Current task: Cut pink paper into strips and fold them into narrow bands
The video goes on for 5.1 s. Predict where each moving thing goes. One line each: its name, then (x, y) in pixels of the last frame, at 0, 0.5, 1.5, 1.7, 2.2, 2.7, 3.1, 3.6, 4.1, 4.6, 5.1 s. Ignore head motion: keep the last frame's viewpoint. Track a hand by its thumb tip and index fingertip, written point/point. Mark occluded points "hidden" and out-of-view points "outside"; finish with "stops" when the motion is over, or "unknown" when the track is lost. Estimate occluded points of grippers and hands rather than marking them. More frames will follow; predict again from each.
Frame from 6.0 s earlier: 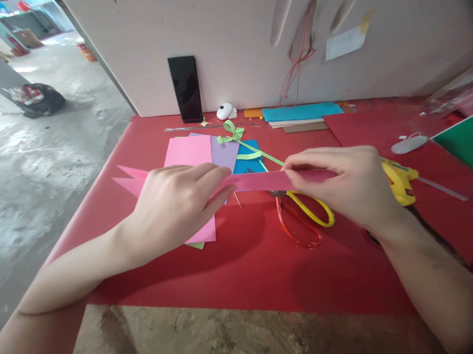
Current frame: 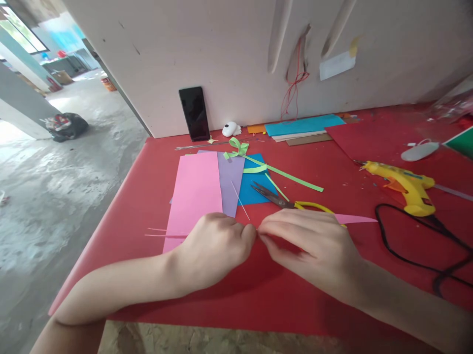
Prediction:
creased pink paper sheet: (257, 231) (242, 213) (258, 231) (259, 234) (238, 209) (243, 215) (254, 232) (248, 214) (225, 203) (258, 215) (272, 174)
left hand: (240, 227)/(235, 249) (214, 212)/(209, 233) (233, 229)/(237, 246) (237, 228)/(237, 247) (221, 208)/(208, 226) (224, 215)/(216, 231) (231, 231)/(233, 251) (222, 215)/(221, 232) (212, 203)/(205, 218) (243, 219)/(245, 225) (203, 170)/(207, 176)
right hand: (267, 226)/(263, 240) (296, 191)/(296, 201) (267, 224)/(261, 233) (269, 226)/(263, 239) (296, 186)/(294, 198) (272, 209)/(268, 212) (265, 226)/(259, 237) (283, 201)/(279, 213) (335, 153)/(330, 159) (272, 216)/(268, 226) (337, 152)/(329, 160)

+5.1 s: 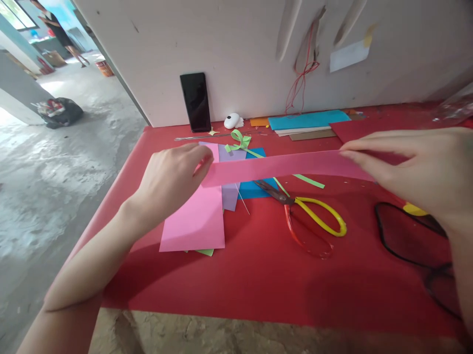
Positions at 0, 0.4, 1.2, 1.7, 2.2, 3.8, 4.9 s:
creased pink paper sheet: (277, 167) (284, 184) (262, 207) (280, 223) (280, 216) (252, 204) (264, 225)
left hand: (204, 160)/(208, 167) (240, 198)/(258, 163) (238, 190)/(250, 164) (244, 232)/(280, 199) (250, 202)/(265, 203) (240, 206)/(224, 216) (240, 219)/(226, 238)
right hand: (347, 146)/(337, 155) (328, 169)/(319, 169) (288, 199)/(271, 196) (293, 178)/(279, 203) (310, 149)/(272, 196) (291, 353)/(310, 341) (278, 217)/(278, 233)

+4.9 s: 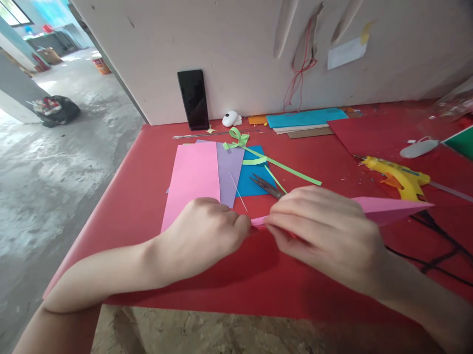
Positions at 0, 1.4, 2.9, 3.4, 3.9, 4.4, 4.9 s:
creased pink paper sheet: (260, 221) (242, 204) (234, 193) (244, 201) (259, 221) (242, 200) (233, 175)
left hand: (237, 216)/(224, 235) (212, 202)/(201, 223) (195, 198)/(206, 209) (197, 209)/(206, 225) (228, 219)/(235, 233) (212, 194)/(218, 204) (209, 164)/(207, 177)
right hand: (274, 213)/(274, 229) (307, 181)/(310, 196) (307, 174)/(311, 181) (297, 193)/(297, 202) (271, 214)/(265, 228) (303, 178)/(307, 187) (309, 174)/(307, 164)

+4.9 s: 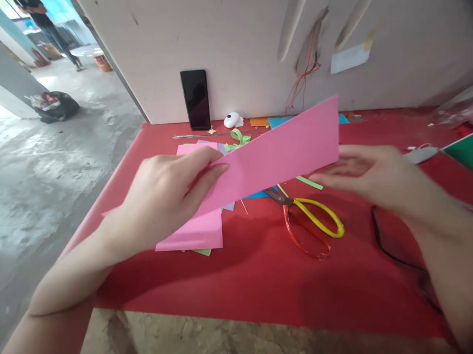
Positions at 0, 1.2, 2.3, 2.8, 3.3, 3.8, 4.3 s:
creased pink paper sheet: (236, 177) (262, 234) (273, 158) (283, 169) (277, 193) (279, 166) (281, 166)
left hand: (212, 165)/(209, 179) (241, 165)/(258, 183) (271, 200)/(269, 176) (272, 219)/(282, 198) (265, 195)/(272, 185) (270, 195)/(270, 188) (268, 196)/(267, 193)
right hand: (313, 177)/(310, 167) (289, 162)/(278, 169) (294, 194)/(356, 210) (291, 205)/(322, 227) (287, 195)/(290, 202) unknown

